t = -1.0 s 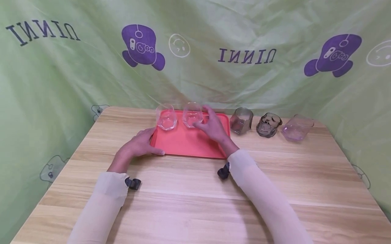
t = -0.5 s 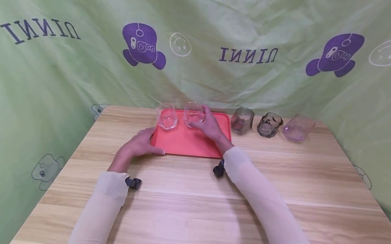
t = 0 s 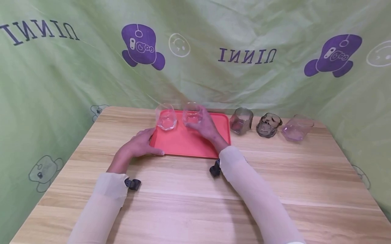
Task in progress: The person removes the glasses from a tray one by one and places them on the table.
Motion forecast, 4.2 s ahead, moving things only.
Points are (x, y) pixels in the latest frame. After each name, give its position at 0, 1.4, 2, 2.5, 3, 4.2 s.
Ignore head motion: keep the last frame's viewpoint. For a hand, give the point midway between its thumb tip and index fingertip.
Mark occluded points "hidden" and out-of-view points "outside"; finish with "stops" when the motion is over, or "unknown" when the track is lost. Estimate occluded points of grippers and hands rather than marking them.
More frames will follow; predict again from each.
clear glass with gold rim: (192, 115) (193, 116) (201, 118) (219, 124) (242, 133) (290, 145)
right hand: (190, 114) (191, 116) (199, 119) (218, 124) (243, 135) (291, 146)

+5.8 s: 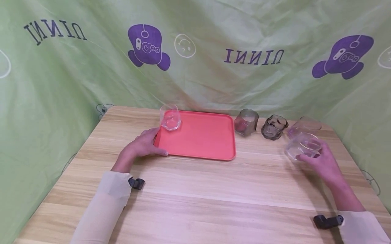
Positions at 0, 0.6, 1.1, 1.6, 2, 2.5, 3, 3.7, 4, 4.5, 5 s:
right hand: (305, 148) (305, 147) (309, 145) (312, 139) (290, 133) (257, 130) (225, 124) (189, 122) (183, 121) (174, 117) (170, 115)

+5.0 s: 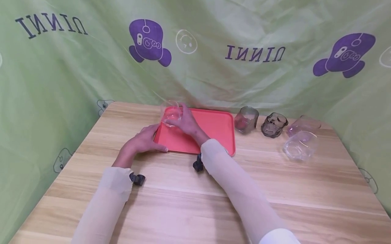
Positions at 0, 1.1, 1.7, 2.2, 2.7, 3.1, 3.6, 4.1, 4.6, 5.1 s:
clear faceted glass: (172, 114) (171, 114) (171, 114) (178, 116) (196, 117) (218, 127) (242, 133) (259, 138) (267, 139) (269, 139)
right hand: (170, 111) (167, 112) (168, 112) (175, 115) (195, 118) (218, 128) (242, 134) (260, 139) (268, 140) (270, 139)

